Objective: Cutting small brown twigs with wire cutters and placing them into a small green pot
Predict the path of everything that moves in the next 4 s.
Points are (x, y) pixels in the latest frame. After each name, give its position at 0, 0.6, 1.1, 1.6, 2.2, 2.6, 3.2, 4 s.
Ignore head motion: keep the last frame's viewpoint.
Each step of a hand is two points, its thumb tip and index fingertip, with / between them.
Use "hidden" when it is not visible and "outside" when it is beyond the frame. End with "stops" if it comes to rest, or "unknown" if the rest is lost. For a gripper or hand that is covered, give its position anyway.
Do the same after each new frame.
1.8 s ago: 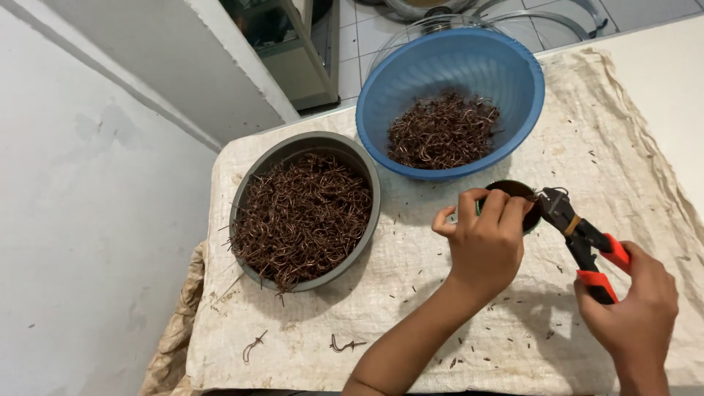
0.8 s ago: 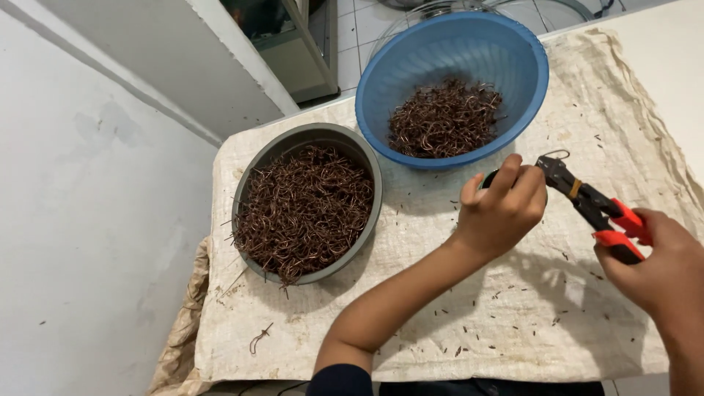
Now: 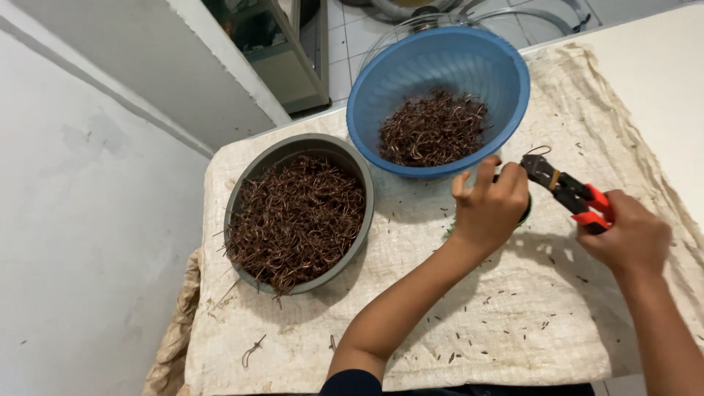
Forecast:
wire cutters with red and black handles: (565, 189) (556, 186) (560, 188) (576, 187) (567, 197) (567, 191) (564, 207) (569, 205)
looped brown wire-like twig: (533, 152) (529, 152) (533, 146) (546, 144) (549, 159) (539, 157) (547, 168) (551, 158)
left hand: (504, 177)/(513, 190) (494, 166)/(507, 172) (498, 170)/(516, 172) (499, 174)/(525, 168) (496, 176)/(524, 172) (491, 175)/(512, 169) (499, 185)/(526, 175) (502, 182)/(531, 171)
right hand: (581, 220)/(599, 208) (568, 215)/(580, 199) (571, 217)/(575, 213) (590, 216)/(599, 218) (562, 238)/(573, 229) (580, 234)/(614, 201) (560, 256)/(551, 232) (571, 237)/(581, 234)

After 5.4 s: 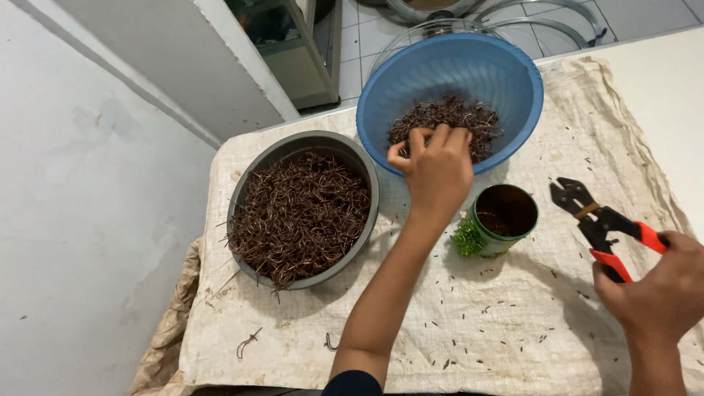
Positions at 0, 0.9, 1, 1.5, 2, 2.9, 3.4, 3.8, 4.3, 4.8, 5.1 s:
wire cutters with red and black handles: (601, 223) (586, 254) (588, 260) (585, 264) (583, 262) (592, 234) (586, 232) (582, 232) (579, 228) (581, 224) (572, 219)
curved brown wire-like twig: hidden hidden hidden hidden (348, 182) (544, 202) (537, 200) (532, 200) (527, 204) (537, 196) (528, 192)
left hand: (463, 144)/(467, 134) (326, 207)/(323, 194) (338, 207)/(338, 198) (343, 208)/(351, 202) (343, 182)/(342, 175) (516, 214)/(520, 208) (514, 214)/(519, 209) (506, 213)/(511, 209) (504, 213)/(509, 207) (512, 215)/(520, 210) (507, 210)/(512, 203)
right hand: (605, 263)/(670, 234) (590, 240)/(586, 246) (582, 240)/(579, 255) (593, 249)/(590, 249) (593, 243)/(588, 248) (576, 274)/(610, 222) (576, 270)/(609, 219) (573, 271)/(603, 218) (582, 258)/(609, 211) (586, 256)/(604, 210) (565, 241)/(592, 212)

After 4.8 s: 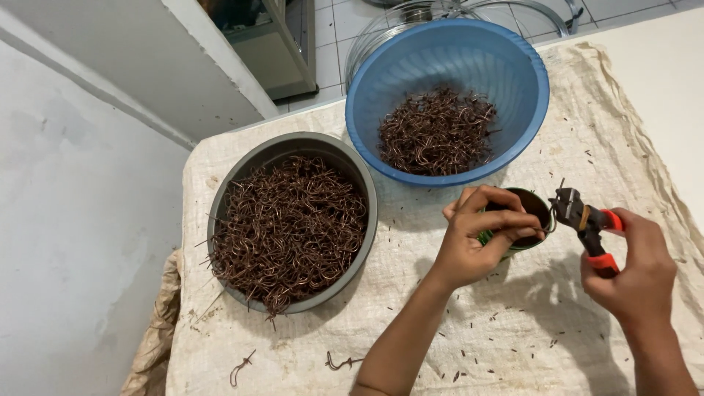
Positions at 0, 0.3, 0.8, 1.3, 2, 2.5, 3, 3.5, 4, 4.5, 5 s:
wire cutters with red and black handles: (588, 225) (578, 221) (578, 221) (593, 213) (601, 216) (593, 215) (595, 218) (604, 223) (568, 217) (543, 203) (555, 191)
curved brown wire-like twig: (553, 207) (543, 202) (545, 204) (518, 188) hidden hidden hidden hidden hidden hidden hidden
short brown wire-like twig: hidden hidden hidden hidden hidden hidden hidden (463, 179) (504, 183) (483, 174) (481, 170)
left hand: (526, 227)/(535, 222) (520, 222)/(526, 215) (523, 219)/(528, 211) (508, 211)/(522, 197) (430, 134)/(428, 116) (336, 209)/(358, 194) (337, 191)/(338, 188) (448, 172)/(444, 167) (475, 175)/(486, 176) (456, 168)/(469, 181) (458, 176)/(470, 195)
right hand: (594, 259)/(613, 211) (572, 244)/(600, 213) (583, 243)/(590, 234) (583, 234)/(607, 223) (569, 236)/(594, 239) (564, 234)/(586, 238) (565, 241)/(603, 217) (581, 251)/(617, 226) (589, 257)/(611, 213) (567, 234)/(588, 190) (600, 196)/(606, 170)

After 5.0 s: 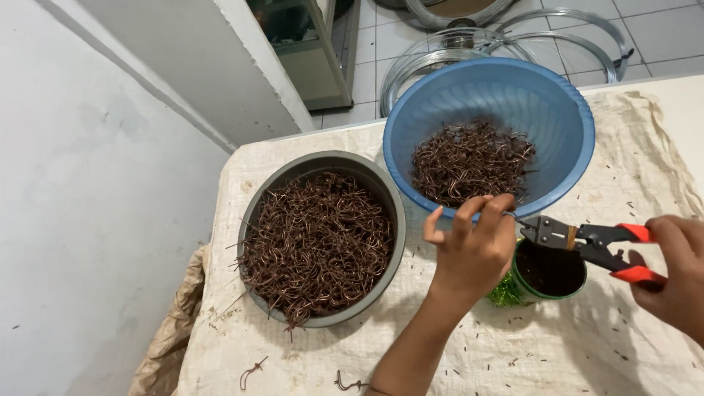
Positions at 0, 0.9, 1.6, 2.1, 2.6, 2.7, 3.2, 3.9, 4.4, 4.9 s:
wire cutters with red and black handles: (590, 243) (595, 236) (603, 227) (622, 254) (638, 278) (636, 273) (644, 275) (613, 273) (601, 267) (600, 259)
bent brown wire-like twig: hidden hidden hidden hidden hidden hidden hidden (525, 236) (559, 232) (555, 228)
left hand: (491, 220)/(502, 241) (491, 217)/(502, 238) (476, 202)/(480, 207) (431, 184)/(412, 167) (354, 221)/(360, 214) (357, 213)/(362, 206) (343, 214)/(356, 214) (518, 256)/(513, 245) (547, 258)/(537, 253) (543, 255)/(538, 250)
right hand: (639, 255)/(648, 230) (637, 238)/(656, 224) (632, 247)/(667, 222) unknown

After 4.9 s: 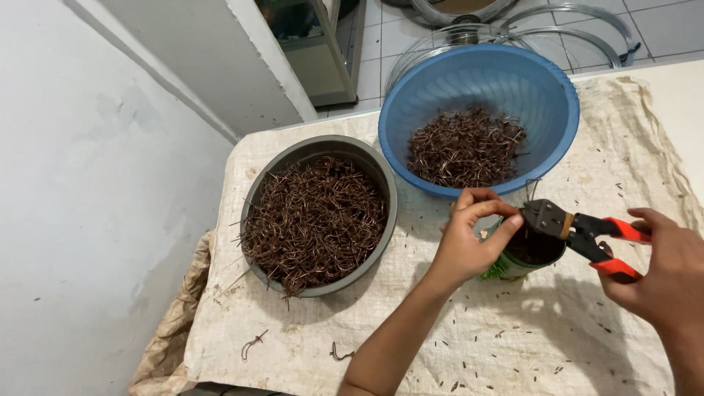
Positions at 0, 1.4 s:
wire cutters with red and black handles: (582, 233) (566, 234)
bent brown wire-like twig: (529, 195) (505, 211)
left hand: (518, 220)/(515, 217) (503, 203)/(502, 203)
right hand: (605, 266)/(634, 210) (593, 257)/(609, 194)

